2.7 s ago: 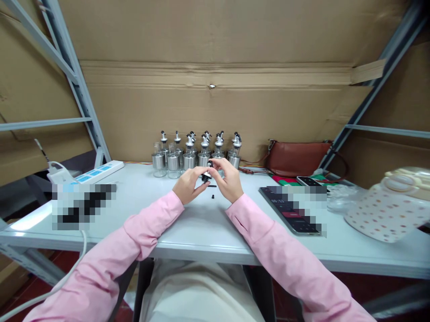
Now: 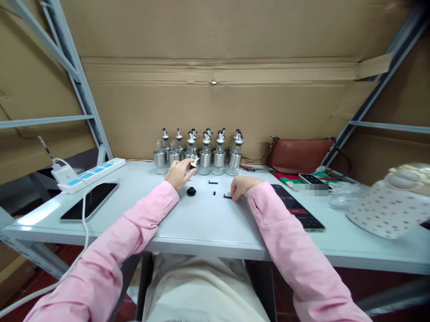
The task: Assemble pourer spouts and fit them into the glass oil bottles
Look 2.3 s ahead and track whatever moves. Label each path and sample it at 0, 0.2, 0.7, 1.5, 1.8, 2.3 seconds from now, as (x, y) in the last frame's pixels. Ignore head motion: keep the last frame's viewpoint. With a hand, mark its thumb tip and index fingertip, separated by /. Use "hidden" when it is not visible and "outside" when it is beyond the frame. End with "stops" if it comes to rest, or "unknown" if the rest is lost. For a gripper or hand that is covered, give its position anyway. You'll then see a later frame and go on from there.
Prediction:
black plastic spout lever: (228, 197) (218, 191) (212, 184) stops
right hand: (234, 201)/(232, 198) (225, 192)/(223, 191) (216, 186)/(213, 184) (219, 180)/(214, 183) stops

